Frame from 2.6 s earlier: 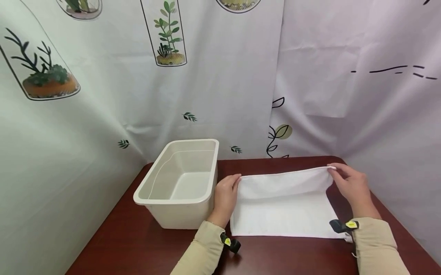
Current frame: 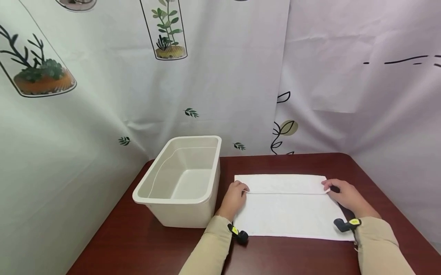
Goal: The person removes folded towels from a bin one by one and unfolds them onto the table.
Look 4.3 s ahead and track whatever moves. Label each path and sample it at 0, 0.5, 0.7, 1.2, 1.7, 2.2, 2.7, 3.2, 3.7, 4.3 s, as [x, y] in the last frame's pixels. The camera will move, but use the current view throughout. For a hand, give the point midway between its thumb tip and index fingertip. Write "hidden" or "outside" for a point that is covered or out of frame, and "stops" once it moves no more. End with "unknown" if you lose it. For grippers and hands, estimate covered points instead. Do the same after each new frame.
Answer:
left hand: [244, 193] [244, 199] [244, 199] [242, 179] [241, 172] [242, 170] [254, 173] [254, 182] stops
right hand: [327, 194] [330, 201] [330, 200] [329, 176] [322, 172] [312, 170] [294, 167] [260, 176] [268, 180] [309, 179]

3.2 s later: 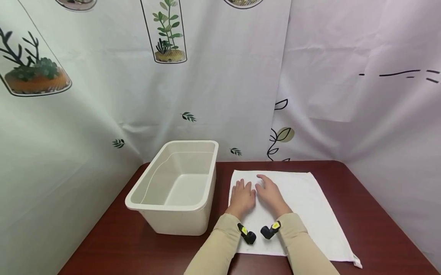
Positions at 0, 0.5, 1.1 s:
right hand: [257, 181] [264, 185] [305, 185]

